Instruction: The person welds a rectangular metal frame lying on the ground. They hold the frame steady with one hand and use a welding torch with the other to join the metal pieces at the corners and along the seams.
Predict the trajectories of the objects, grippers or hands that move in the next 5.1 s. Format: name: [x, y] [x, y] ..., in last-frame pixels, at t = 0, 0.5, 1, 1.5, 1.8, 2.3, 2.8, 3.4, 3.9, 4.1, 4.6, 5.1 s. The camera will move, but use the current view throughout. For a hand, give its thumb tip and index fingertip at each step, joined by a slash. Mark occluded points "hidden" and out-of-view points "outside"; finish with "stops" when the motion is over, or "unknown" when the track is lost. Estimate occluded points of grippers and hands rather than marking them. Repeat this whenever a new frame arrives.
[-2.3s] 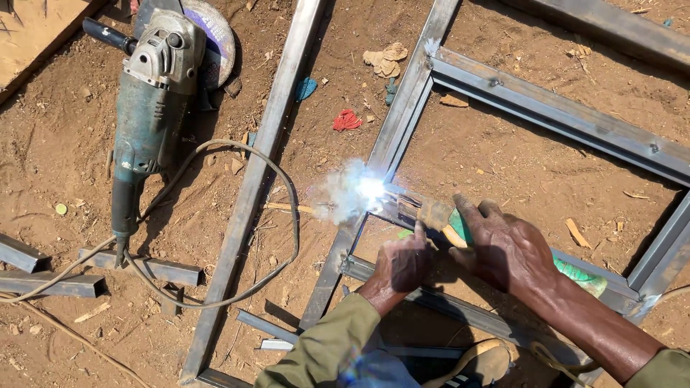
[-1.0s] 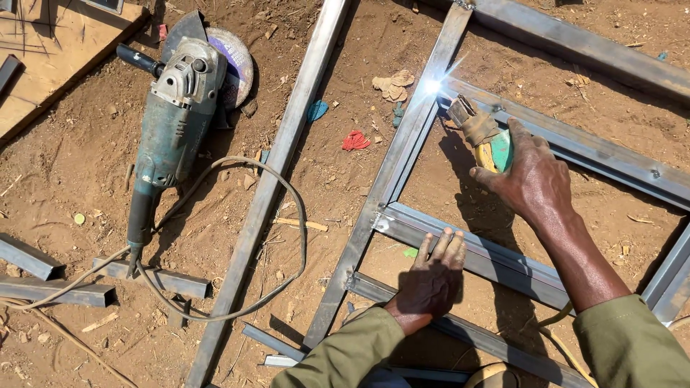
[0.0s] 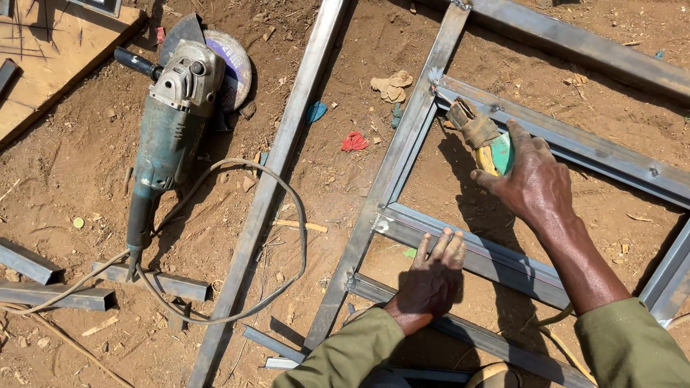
green and yellow welding torch (electrode holder): [496, 151] [498, 153] [503, 159] [495, 158] [495, 157] [492, 155] [508, 187] [468, 224] [466, 227] [466, 232] [477, 227] [479, 227]
left hand: [460, 274]/[465, 244] [462, 276]/[466, 245] [459, 273]/[466, 245] [459, 272]/[467, 243] [458, 269]/[467, 244] [458, 271]/[467, 243] [457, 272]/[465, 244] [455, 287]/[470, 250] [450, 286]/[460, 258] [446, 283]/[450, 257] [467, 294]/[468, 255] [468, 280]/[474, 258]
right hand: [473, 176]/[511, 121] [476, 177]/[511, 122] [483, 182]/[517, 128] [474, 181]/[507, 128] [475, 182]/[507, 127] [474, 178]/[506, 124] [493, 215]/[502, 157] [459, 249]/[457, 201] [456, 251]/[453, 205] [453, 255]/[454, 207] [466, 254]/[466, 203] [472, 256]/[466, 206]

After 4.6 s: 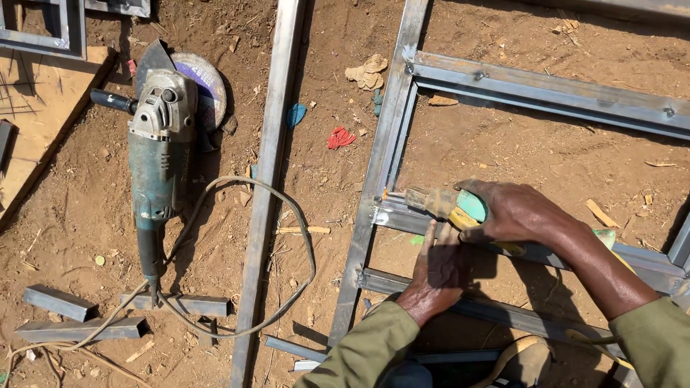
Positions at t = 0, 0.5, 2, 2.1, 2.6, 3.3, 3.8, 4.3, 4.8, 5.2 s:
green and yellow welding torch (electrode holder): [471, 209] [474, 208] outside outside outside outside outside outside outside outside
left hand: [476, 277]/[472, 236] [473, 263]/[477, 240] [476, 268]/[483, 224] [473, 262]/[480, 224] [473, 245]/[480, 224] [471, 241]/[474, 225] [467, 236]/[473, 225] [466, 240]/[470, 225] stops
right hand: [462, 240]/[457, 185] [470, 240]/[459, 188] outside outside [689, 240]/outside outside outside outside [667, 244]/outside outside

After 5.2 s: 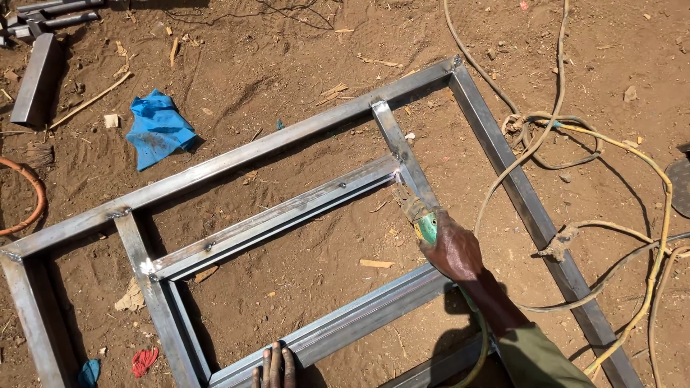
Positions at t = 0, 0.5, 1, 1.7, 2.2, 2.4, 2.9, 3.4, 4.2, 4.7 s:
green and yellow welding torch (electrode holder): [429, 231] [430, 234] [432, 229] [437, 224] [436, 222] [436, 222] [435, 222] [435, 224] [438, 228] [443, 234]
left hand: [295, 366]/[286, 349] [303, 364]/[286, 349] [300, 365]/[286, 350] [301, 361]/[287, 350] [309, 363]/[287, 350] [312, 363]/[287, 350] [309, 362]/[286, 350] [309, 363]/[287, 351] [310, 363]/[287, 351] [291, 367]/[286, 350]

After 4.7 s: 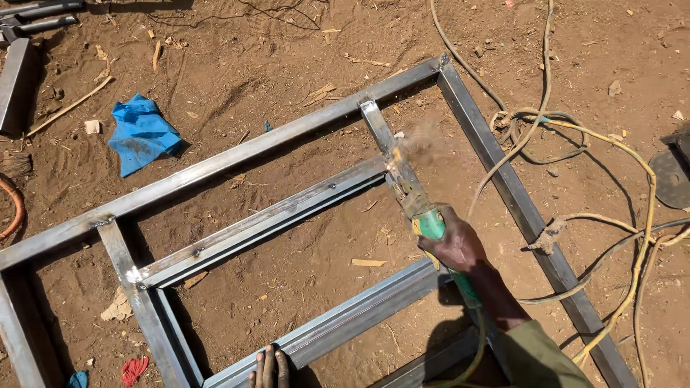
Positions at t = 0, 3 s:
green and yellow welding torch (electrode holder): [432, 227] [409, 317]
right hand: [419, 237]/[433, 207] [412, 284]/[406, 288]

